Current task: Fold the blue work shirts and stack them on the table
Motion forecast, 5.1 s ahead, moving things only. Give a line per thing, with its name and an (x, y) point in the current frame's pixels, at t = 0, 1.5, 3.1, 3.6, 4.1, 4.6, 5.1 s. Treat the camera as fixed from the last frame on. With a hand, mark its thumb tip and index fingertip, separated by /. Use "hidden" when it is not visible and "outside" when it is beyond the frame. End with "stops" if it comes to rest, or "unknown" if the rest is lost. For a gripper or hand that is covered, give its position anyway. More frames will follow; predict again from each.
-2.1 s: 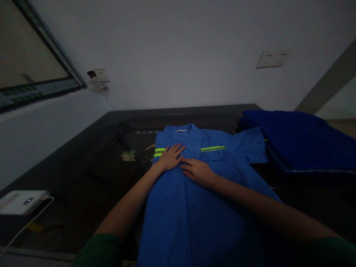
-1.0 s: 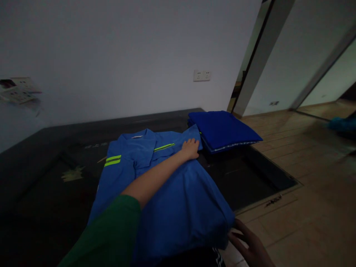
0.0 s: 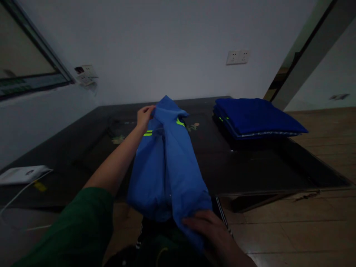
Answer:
light blue work shirt with neon stripes: (170, 163) (167, 163) (167, 152) (165, 150) (165, 150) (166, 152) (163, 149)
left hand: (154, 109)/(156, 107) (175, 217)/(178, 216) (161, 120)/(159, 122) (156, 121)/(153, 122) (150, 127)/(152, 121) (157, 138)/(165, 131) (154, 136)/(160, 133)
right hand: (199, 240)/(184, 228) (202, 207)/(205, 210) (188, 123)/(184, 119) (178, 110)/(179, 114) (174, 116)/(176, 117) (178, 115)/(177, 115) (167, 120)/(165, 121)

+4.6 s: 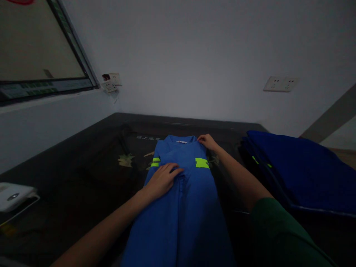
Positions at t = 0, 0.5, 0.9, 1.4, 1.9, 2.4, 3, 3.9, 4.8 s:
light blue work shirt with neon stripes: (180, 199) (180, 202) (179, 202) (180, 202) (181, 203) stops
left hand: (171, 178)/(184, 170) (168, 174)/(176, 170) (167, 171)/(173, 167) (167, 171)/(171, 170) (174, 184)/(176, 183) (175, 187)/(179, 186) (178, 191)/(179, 189) (182, 197)/(188, 185) (176, 195)/(182, 183)
right hand: (199, 142)/(197, 142) (188, 154)/(185, 155) (185, 181)/(183, 183) (185, 175)/(182, 178) (187, 177)/(181, 179) (183, 177)/(179, 177) (183, 179)/(181, 177) (190, 166)/(193, 156) (192, 186)/(187, 174)

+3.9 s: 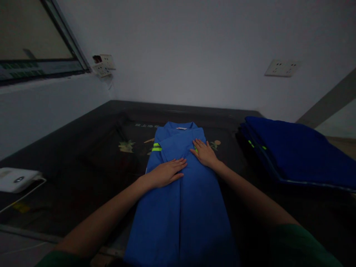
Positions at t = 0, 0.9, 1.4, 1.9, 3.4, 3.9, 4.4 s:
light blue work shirt with neon stripes: (181, 185) (181, 185) (181, 185) (181, 189) (184, 234) (197, 211) (207, 191)
left hand: (183, 176)/(189, 166) (178, 172)/(184, 163) outside unknown
right hand: (190, 150)/(192, 141) (193, 165)/(188, 155) outside outside outside unknown

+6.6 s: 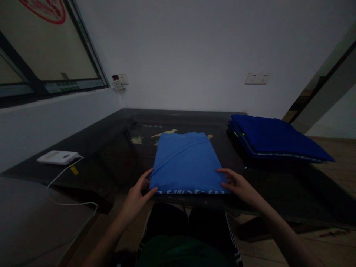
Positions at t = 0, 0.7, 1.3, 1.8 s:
left hand: (156, 185)/(153, 170) (153, 185)/(151, 178) (155, 181)/(154, 167) (175, 154)/(177, 148)
right hand: (220, 181)/(215, 171) (220, 181)/(214, 177) (212, 175)/(208, 169) (193, 185)/(188, 170)

